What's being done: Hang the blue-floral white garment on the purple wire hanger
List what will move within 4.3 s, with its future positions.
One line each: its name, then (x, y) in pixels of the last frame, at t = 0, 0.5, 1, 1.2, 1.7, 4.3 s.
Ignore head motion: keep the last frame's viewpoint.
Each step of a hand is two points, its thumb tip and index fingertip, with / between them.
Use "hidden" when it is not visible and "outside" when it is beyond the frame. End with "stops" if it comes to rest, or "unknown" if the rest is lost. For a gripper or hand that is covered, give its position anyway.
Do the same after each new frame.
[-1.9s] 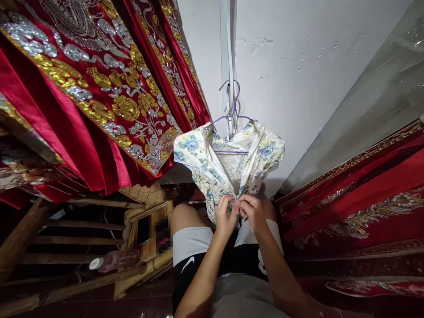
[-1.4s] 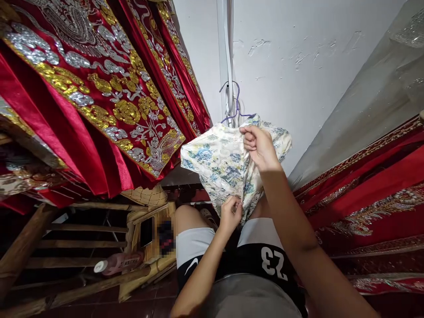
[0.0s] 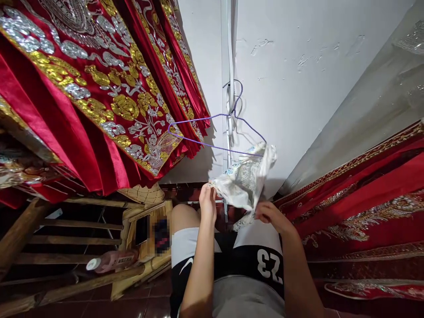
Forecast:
blue-floral white garment: (244, 183) (241, 204) (245, 201) (228, 186) (229, 178) (251, 166)
purple wire hanger: (224, 131) (224, 131) (224, 131) (224, 131) (224, 131) (240, 114)
left hand: (210, 184)/(211, 186) (262, 210)/(267, 213) (230, 192)/(215, 202) (198, 186)/(190, 189) (184, 160)/(183, 165) (219, 142)/(223, 117)
right hand: (254, 209)/(259, 217) (253, 180)/(244, 197) (246, 188)/(252, 191) (245, 152)/(241, 147) (259, 147)/(264, 154) (304, 152)/(290, 149)

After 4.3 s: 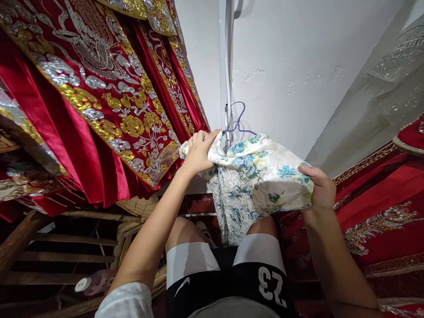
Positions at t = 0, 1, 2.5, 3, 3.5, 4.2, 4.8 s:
blue-floral white garment: (248, 179) (241, 182) (218, 187) (219, 192) (220, 189) (231, 180) (229, 182)
purple wire hanger: (237, 131) (240, 133) hidden (227, 143) stops
left hand: (218, 156)/(221, 133) (206, 160)/(221, 134) unknown
right hand: (296, 166)/(283, 163) (296, 169)/(291, 161) (249, 224)/(239, 210) (242, 211)/(240, 213) (227, 211)/(229, 219) (228, 208)/(229, 219) (234, 141)/(234, 154)

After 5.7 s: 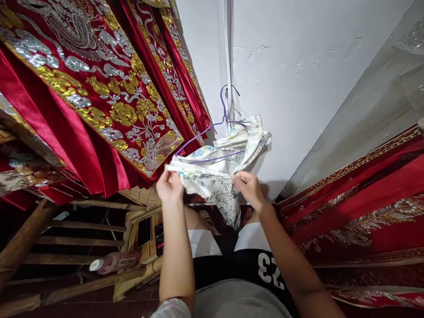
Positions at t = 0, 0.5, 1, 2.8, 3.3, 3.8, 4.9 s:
blue-floral white garment: (225, 170) (241, 186) (240, 209) (243, 178) (237, 174) (228, 175) hidden
purple wire hanger: (222, 133) (222, 133) (222, 133) (234, 130) (222, 124) (222, 124) hidden
left hand: (167, 166)/(170, 163) (220, 187)/(222, 191) (233, 185)/(242, 182) (202, 143)/(204, 142) (191, 151)/(191, 149) (194, 167)/(192, 164) unknown
right hand: (233, 177)/(237, 187) (242, 196)/(245, 206) unknown

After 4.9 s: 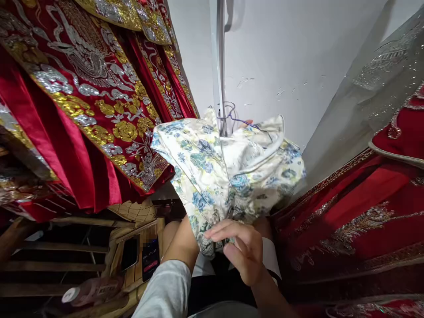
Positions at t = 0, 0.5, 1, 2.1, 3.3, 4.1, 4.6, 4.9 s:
blue-floral white garment: hidden (222, 192) (219, 185) (228, 181) (226, 183) (232, 223) (224, 216) (232, 217)
right hand: (222, 249)/(210, 243) (235, 207)/(238, 213) (229, 206)/(227, 213) (235, 153)/(236, 159) (230, 196)/(232, 204) (238, 197)/(226, 203) (221, 185)/(218, 194) (235, 199)/(240, 197)

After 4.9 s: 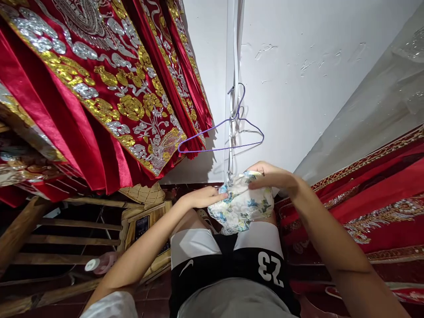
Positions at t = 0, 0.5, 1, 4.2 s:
blue-floral white garment: (243, 203) (224, 188) (235, 180) (221, 177)
left hand: (227, 196)/(211, 197) (201, 182)/(188, 182) (201, 164)/(200, 168) (221, 201)/(218, 195)
right hand: (248, 185)/(253, 184) (250, 152)/(242, 147) (268, 159)/(260, 155) (234, 198)/(240, 210)

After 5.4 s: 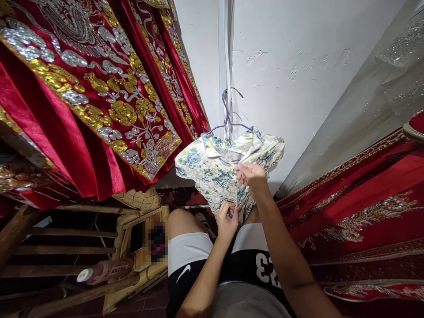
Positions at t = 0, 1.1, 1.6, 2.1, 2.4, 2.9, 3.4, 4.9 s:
blue-floral white garment: (229, 170) (227, 172) (231, 174) (235, 201) (227, 214) (229, 200) (231, 188) (226, 177)
left hand: (236, 206)/(236, 210) (212, 131)/(214, 136) unknown
right hand: (234, 163)/(235, 171) (227, 149)/(233, 156) (239, 184)/(240, 192) (246, 184)/(232, 192) (228, 203)/(227, 203) (239, 164)/(231, 157) (252, 162)/(257, 166) (292, 146)/(274, 148)

